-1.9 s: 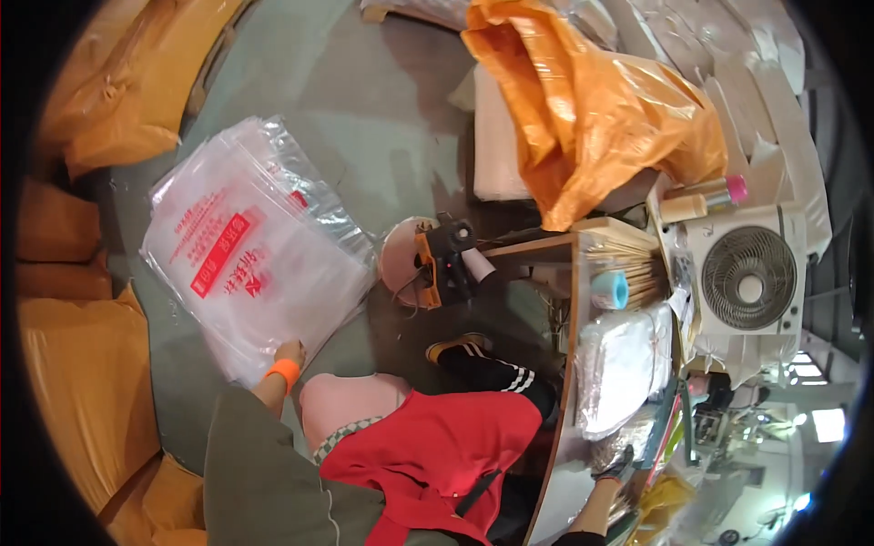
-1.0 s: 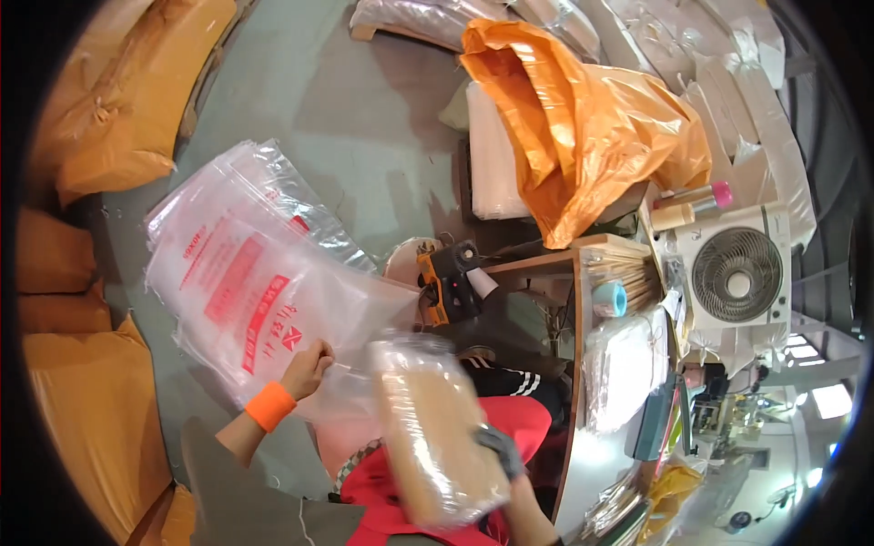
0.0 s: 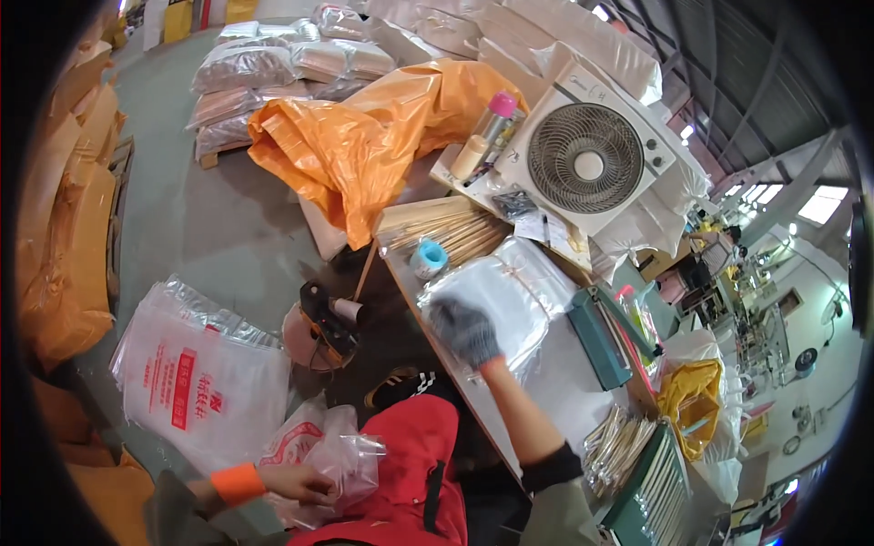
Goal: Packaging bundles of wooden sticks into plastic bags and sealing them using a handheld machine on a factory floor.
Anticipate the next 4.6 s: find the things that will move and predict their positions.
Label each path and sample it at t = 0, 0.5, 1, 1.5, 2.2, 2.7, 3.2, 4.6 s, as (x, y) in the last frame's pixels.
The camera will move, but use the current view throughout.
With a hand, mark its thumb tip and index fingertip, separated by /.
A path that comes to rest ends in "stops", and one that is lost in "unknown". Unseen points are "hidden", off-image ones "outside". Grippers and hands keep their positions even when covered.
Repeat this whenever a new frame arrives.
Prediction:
large plastic bag with red print: (321, 457) (429, 428) stops
blue label roll: (429, 258) (408, 273) (388, 266) (453, 252) stops
small white label: hidden (398, 275) (370, 284) (205, 303) hidden hidden hidden hidden
left hand: (330, 489)/(332, 489) (408, 291)/(398, 257) (370, 285)/(367, 261) (197, 315)/(198, 307) (297, 451)/(298, 436) (261, 375)/(261, 369) (610, 427)/(615, 412) (581, 431)/(586, 399)
right hand: (432, 330)/(432, 312) (416, 280)/(410, 281) (402, 290)/(392, 279) (388, 327)/(382, 292) (245, 430)/(250, 431) (509, 478)/(520, 471) (577, 474)/(582, 475) (622, 445)/(631, 453)

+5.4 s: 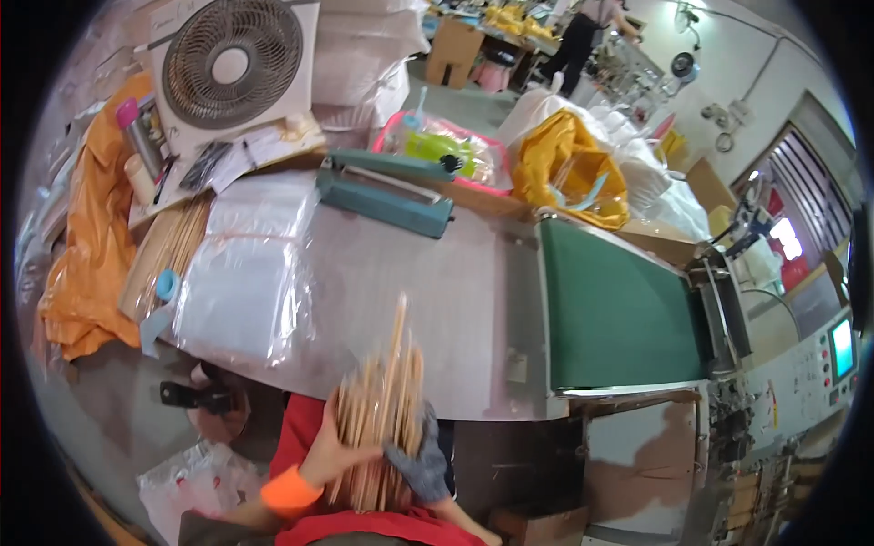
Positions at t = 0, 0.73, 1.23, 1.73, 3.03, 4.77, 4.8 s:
bundle of wrapped wooden sticks: (376, 423) (357, 461) (354, 466) (364, 477) (370, 429) (372, 264) (380, 261)
clear plastic bag: hidden hidden hidden (326, 348) (366, 397) (370, 256) (380, 252)
left hand: (379, 428)/(346, 373) (377, 441)/(376, 395) (294, 404)/(294, 394) (339, 381)/(339, 385) (327, 475)/(324, 470) (365, 218)/(372, 220) (363, 216)/(370, 218)
right hand: (391, 432)/(424, 395) (396, 420)/(397, 377) (384, 412)/(374, 397) (342, 422)/(327, 404) (379, 482)/(372, 471) (420, 156)/(420, 152) (420, 166)/(420, 163)

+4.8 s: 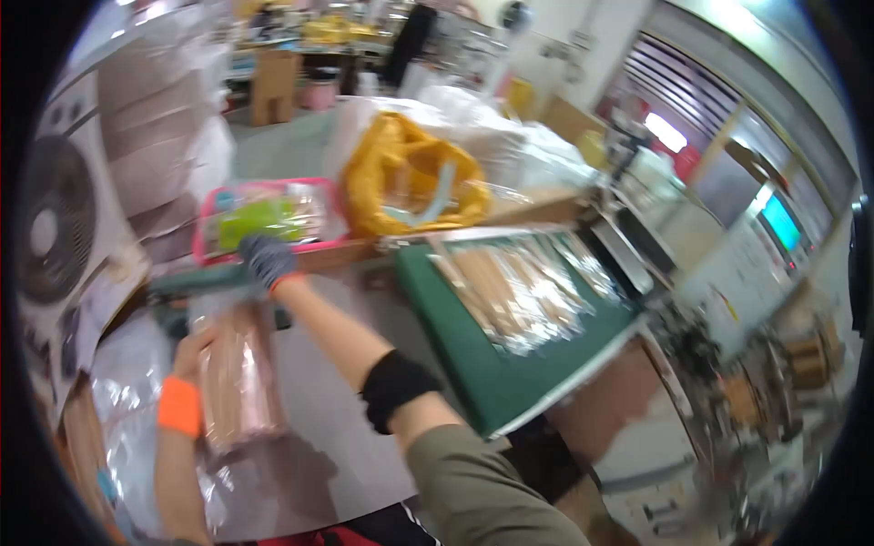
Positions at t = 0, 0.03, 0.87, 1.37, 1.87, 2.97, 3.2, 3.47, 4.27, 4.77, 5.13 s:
bundle of wrapped wooden sticks: (239, 382) (244, 375) (198, 428) (215, 420) (225, 407) stops
clear plastic bag: (236, 369) (243, 361) (195, 414) (213, 412) (221, 397) stops
few sticks in torn wrappers: hidden hidden (590, 186) (606, 200) (563, 164) outside outside outside outside outside outside
left hand: (210, 336)/(219, 331) (206, 335)/(216, 331) (195, 376)/(196, 367) (176, 370)/(165, 347) (484, 302)/(476, 275) outside outside outside outside outside outside
right hand: (232, 240)/(231, 234) (237, 251)/(237, 246) (448, 240)/(443, 235) (599, 222)/(608, 227) (580, 133)/(567, 136) outside outside outside (358, 539)/(352, 530) outside outside

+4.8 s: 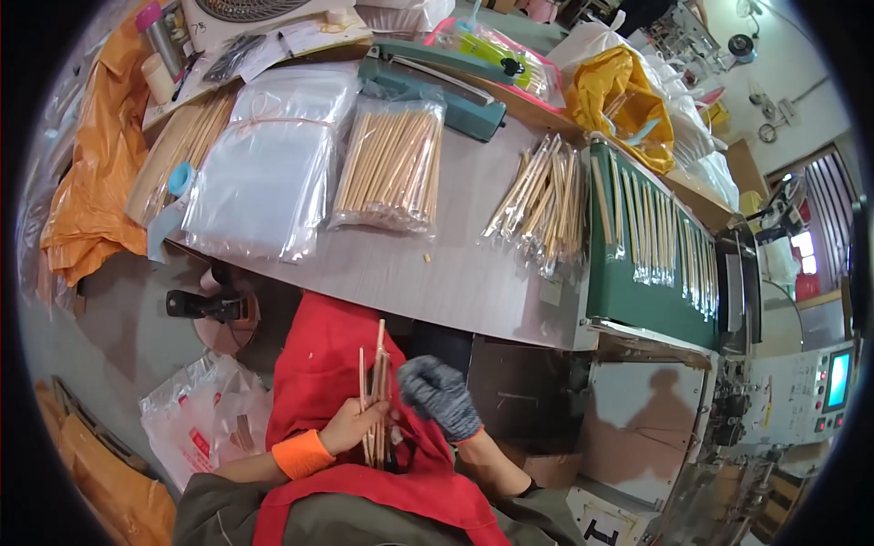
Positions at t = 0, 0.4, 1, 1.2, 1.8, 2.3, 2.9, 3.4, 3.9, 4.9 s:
large plastic bag with red print: (232, 409) (232, 409) (232, 409) (232, 409) (232, 409) (232, 409) (232, 409) (232, 409) (234, 419) (223, 473)
bundle of wrapped wooden sticks: (391, 164) (391, 164) (391, 164) (391, 164) (391, 164) (391, 164) (391, 164) (391, 164) (392, 164) (244, 470)
clear plastic bag: (392, 156) (392, 156) (392, 156) (392, 156) (392, 156) (392, 156) (392, 156) (392, 156) (393, 154) (243, 470)
few sticks in torn wrappers: (376, 403) (402, 413) (402, 414) (396, 400) (452, 403) (555, 423) (557, 404) (713, 177) hidden hidden
left hand: (385, 406)/(397, 417) (406, 428)/(421, 437) (403, 436)/(417, 424) (405, 416)/(413, 428) (452, 405)/(467, 409) (516, 386)/(530, 399) (500, 415)/(510, 382) (325, 378)/(324, 362) (271, 466)/(235, 442) (282, 530)/(276, 531)
right hand: (401, 382)/(395, 375) (399, 386)/(398, 373) (389, 425)/(379, 411) (425, 408)/(427, 382) (647, 389)/(642, 390) (658, 523)/(654, 527) (509, 432)/(510, 411) (658, 150)/(670, 134) (416, 135)/(417, 138) (245, 462)/(245, 461)

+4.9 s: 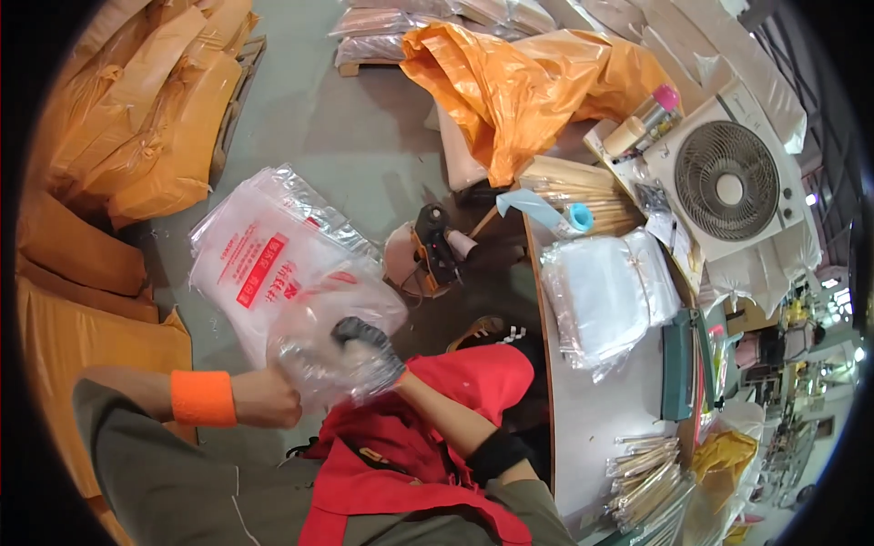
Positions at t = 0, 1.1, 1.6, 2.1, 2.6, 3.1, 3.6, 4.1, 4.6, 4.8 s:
large plastic bag with red print: (328, 334) (511, 379) stops
bundle of wrapped wooden sticks: (645, 478) (645, 478) (645, 478) (645, 478) (645, 478) (645, 473) (617, 439) (619, 432) (594, 422) (609, 441)
loose pair of wooden sticks: hidden hidden hidden hidden (662, 343) (649, 349) (635, 355) (620, 362) (620, 362) hidden
left hand: (285, 409)/(279, 402) (559, 173)/(561, 163) (588, 185)/(593, 187) (738, 326)/(729, 316) (634, 350)/(632, 348) (627, 473)/(646, 445) (650, 375)/(658, 360) (575, 179)/(572, 173) (616, 353)/(624, 338) (642, 402)/(636, 376)
right hand: (339, 349)/(335, 346) (628, 464)/(632, 465) (640, 452)/(637, 454) (636, 422)/(639, 421) (683, 481)/(689, 482) (602, 487)/(607, 489) (580, 500)/(586, 493) (641, 488)/(650, 490) (647, 474)/(635, 490) (648, 470)/(637, 485)

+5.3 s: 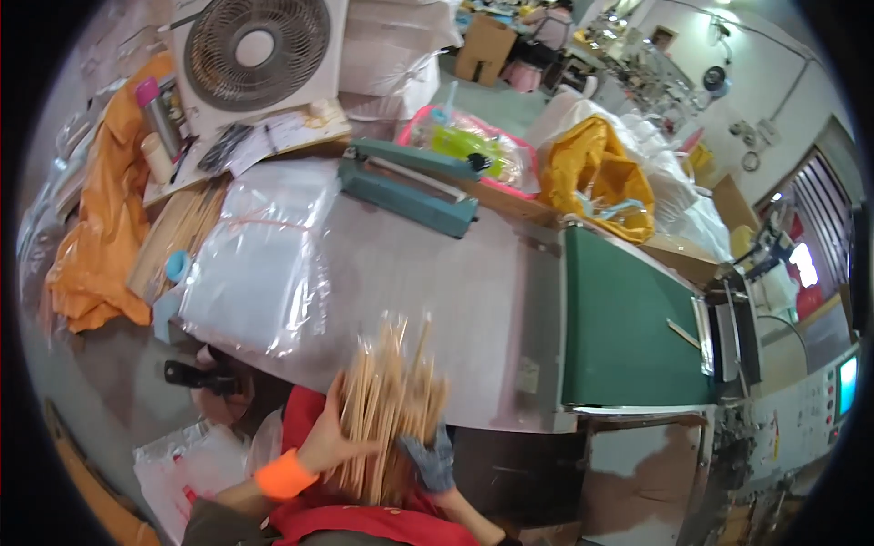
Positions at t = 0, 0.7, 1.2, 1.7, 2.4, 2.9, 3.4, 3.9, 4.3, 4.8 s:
bundle of wrapped wooden sticks: (386, 409) (368, 449) (383, 465) (372, 458) (345, 470) (310, 414) (310, 428) (327, 432) (328, 305) (316, 321)
clear plastic bag: hidden hidden hidden (260, 280) (354, 375) (321, 386) (303, 415) (328, 420) (338, 328) (320, 311)
pile of wrapped wooden sticks: hidden hidden (663, 342) (663, 342) (663, 342) (663, 342) (663, 342) (663, 342) (551, 312) (415, 339)
left hand: (376, 428)/(344, 366) (367, 454)/(367, 406) (402, 443)/(365, 398) (259, 323)/(260, 323) (361, 466)/(353, 464) (306, 427)/(305, 412) (286, 470)/(295, 456) (314, 490)/(317, 483) (242, 266)/(242, 271) (242, 273)/(220, 282)
right hand: (404, 427)/(423, 398) (398, 409)/(416, 359) (373, 421)/(366, 378) (375, 409)/(365, 391) (346, 423)/(368, 391) (358, 474)/(379, 441) (371, 469)/(374, 463) (387, 494)/(388, 488) (469, 276)/(482, 267) (484, 306)/(492, 311)

